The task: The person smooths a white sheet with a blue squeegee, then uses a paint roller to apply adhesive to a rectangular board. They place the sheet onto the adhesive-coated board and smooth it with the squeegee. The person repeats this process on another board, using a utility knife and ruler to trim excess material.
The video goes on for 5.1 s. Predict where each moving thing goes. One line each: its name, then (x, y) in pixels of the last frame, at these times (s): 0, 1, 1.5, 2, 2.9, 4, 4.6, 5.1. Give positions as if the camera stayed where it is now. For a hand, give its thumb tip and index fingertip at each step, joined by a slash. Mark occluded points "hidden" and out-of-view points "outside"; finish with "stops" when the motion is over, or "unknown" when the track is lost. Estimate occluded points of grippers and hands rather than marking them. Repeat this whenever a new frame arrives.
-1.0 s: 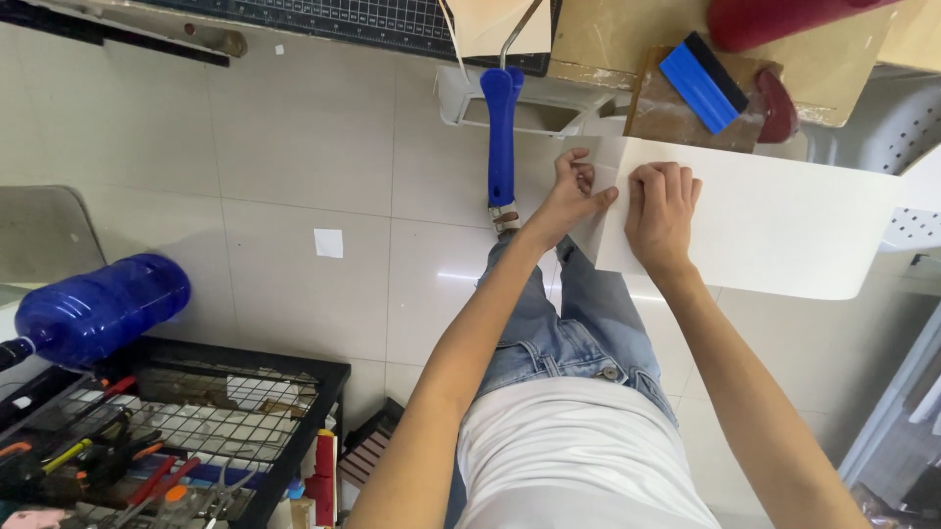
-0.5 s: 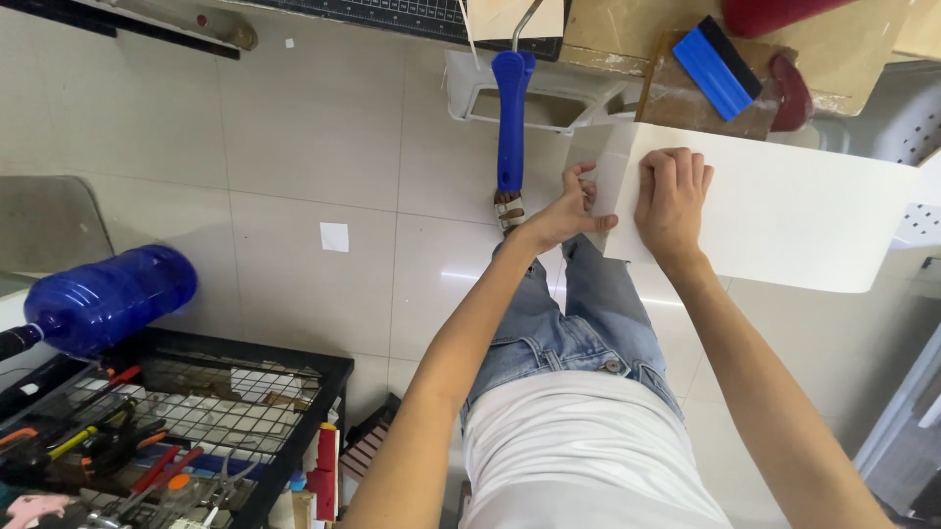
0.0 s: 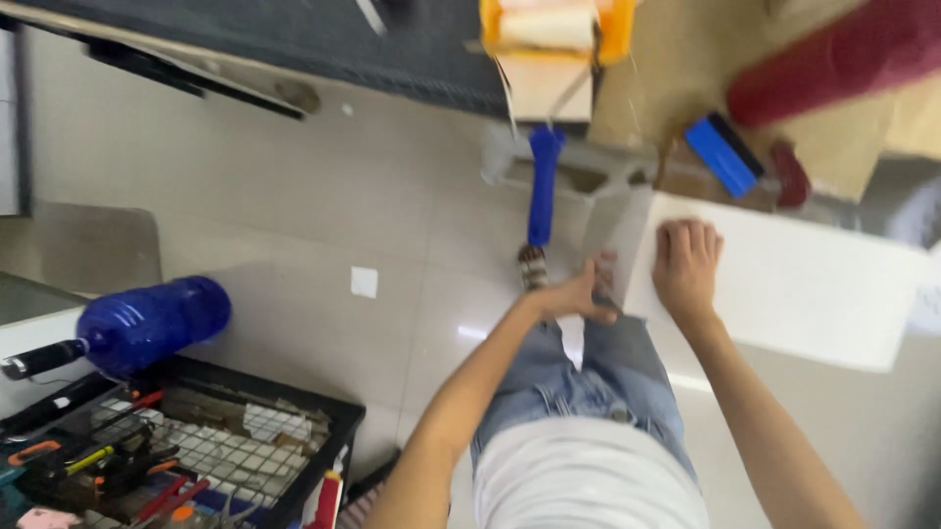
blue squeegee: (723, 154) (723, 154) (723, 154) (723, 154) (686, 213) (646, 291) (822, 293) (685, 307)
left hand: (630, 323)/(618, 265) outside outside outside (655, 325)/(623, 256) (660, 317)/(628, 248) (736, 221)/(657, 232) (698, 247)/(661, 219)

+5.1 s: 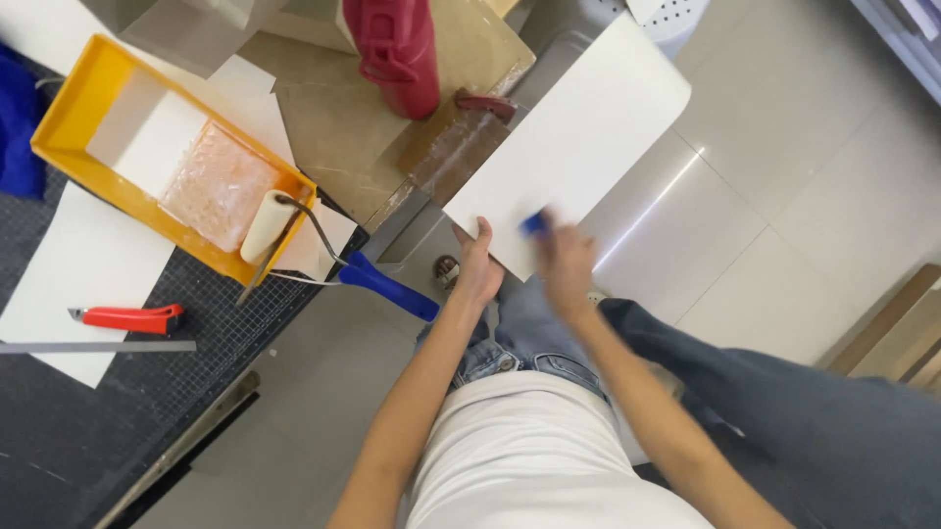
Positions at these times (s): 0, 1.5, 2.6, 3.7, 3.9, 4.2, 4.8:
blue squeegee: (538, 225) (505, 169) (566, 141) (470, 232) (518, 285) (510, 203) (491, 252)
left hand: (482, 203)/(456, 205) (491, 217)/(455, 217) (437, 217)/(478, 201) (455, 194)/(495, 212) (465, 194)/(496, 211) (456, 195)/(475, 208) (456, 208)/(477, 204)
right hand: (545, 232)/(556, 206) (504, 173)/(491, 164) (543, 164)/(545, 136) (477, 238)/(458, 234) (517, 282)/(498, 285) (504, 216)/(493, 180) (480, 267)/(468, 266)

